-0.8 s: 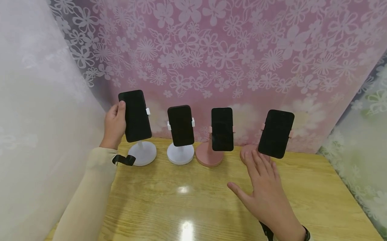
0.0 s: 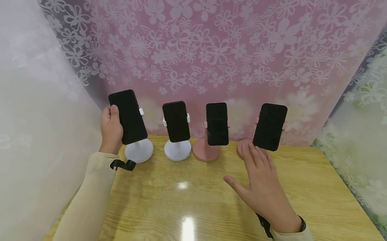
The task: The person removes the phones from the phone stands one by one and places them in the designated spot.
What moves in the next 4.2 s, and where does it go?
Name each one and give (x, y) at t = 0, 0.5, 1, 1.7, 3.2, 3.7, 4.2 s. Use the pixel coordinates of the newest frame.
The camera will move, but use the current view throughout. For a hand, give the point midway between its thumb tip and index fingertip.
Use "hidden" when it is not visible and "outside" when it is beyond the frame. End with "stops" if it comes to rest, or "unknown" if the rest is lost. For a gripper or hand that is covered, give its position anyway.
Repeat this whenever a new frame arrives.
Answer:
large black smartphone: (128, 116) (118, 140) (170, 176) (208, 185) (218, 179) stops
white phone stand: (137, 145) (137, 172) (187, 197) (182, 203) (195, 196) (192, 197) (197, 195)
left hand: (122, 105) (111, 127) (165, 152) (203, 156) (207, 174) (205, 179) (209, 179)
right hand: (237, 160) (235, 162) (229, 166) (238, 162) (206, 143) (201, 149) (203, 148)

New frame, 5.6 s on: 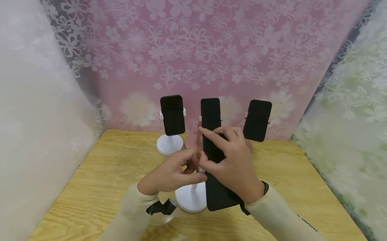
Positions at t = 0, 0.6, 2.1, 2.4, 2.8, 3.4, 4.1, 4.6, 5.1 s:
large black smartphone: (221, 172) (208, 175) (203, 192) (209, 200) (229, 207) (280, 224) (278, 210) (277, 204) (274, 200)
white phone stand: (194, 187) (191, 185) (192, 189) (193, 188) (195, 185) (199, 184) stops
left hand: (205, 173) (203, 173) (205, 170) (207, 168) (210, 167) (213, 167) (212, 169) (213, 167) (213, 166)
right hand: (204, 141) (207, 141) (207, 147) (207, 149) (221, 167) (257, 190) (258, 183) (259, 180) (257, 178)

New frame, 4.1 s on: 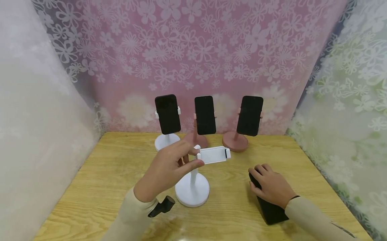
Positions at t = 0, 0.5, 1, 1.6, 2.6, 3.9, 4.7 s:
large black smartphone: (268, 198) (267, 195) (266, 191) (269, 190) stops
right hand: (253, 176) (254, 174) (253, 172) (247, 152) (243, 145) (236, 144) (239, 146)

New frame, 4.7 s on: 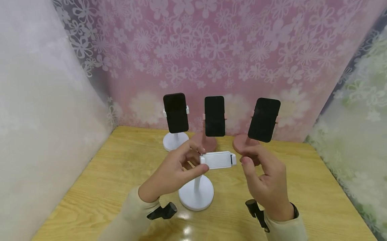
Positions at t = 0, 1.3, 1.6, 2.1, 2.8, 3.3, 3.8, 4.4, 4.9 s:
white phone stand: (198, 179) (140, 153) (138, 138) (135, 127) stops
left hand: (210, 161) (143, 123) (135, 113) (123, 105) (130, 102) (168, 123) (173, 124) stops
right hand: (246, 155) (238, 171) (238, 170) (233, 169) (258, 147) (257, 145) (252, 146) (248, 148) (242, 153)

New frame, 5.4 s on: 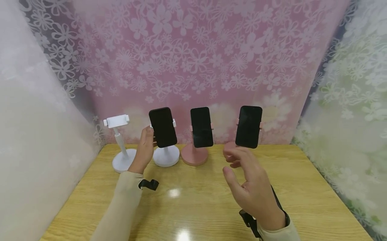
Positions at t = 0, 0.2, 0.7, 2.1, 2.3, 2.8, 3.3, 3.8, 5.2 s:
black smartphone in a dark case: (163, 127) (164, 127) (164, 127) (185, 173) (189, 178) (192, 179) (182, 171) (185, 172) (193, 178)
white phone stand: (166, 151) (166, 150) (167, 150) (173, 197) (175, 198) (176, 195) (183, 199) (186, 202) (180, 197)
left hand: (157, 126) (158, 125) (162, 126) (186, 172) (190, 177) (192, 178) (180, 173) (179, 171) (183, 175)
right hand: (229, 159) (232, 158) (227, 162) (215, 166) (214, 167) (208, 174) (201, 170) (203, 168) (212, 174)

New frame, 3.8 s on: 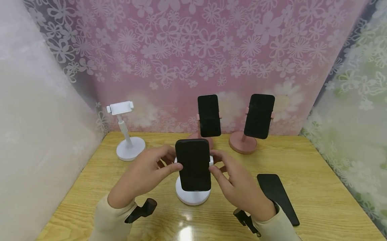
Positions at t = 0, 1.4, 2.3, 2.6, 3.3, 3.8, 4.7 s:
black smartphone in a dark case: (193, 165) (202, 172) (203, 174) (203, 174) (205, 174) (204, 174) (204, 168)
white phone stand: (193, 193) (186, 189) (186, 191) (186, 191) (186, 191) (186, 191) (188, 188)
left hand: (186, 163) (191, 169) (190, 174) (190, 177) (193, 175) (191, 176) (194, 168)
right hand: (212, 161) (221, 168) (223, 168) (224, 170) (225, 171) (224, 171) (224, 166)

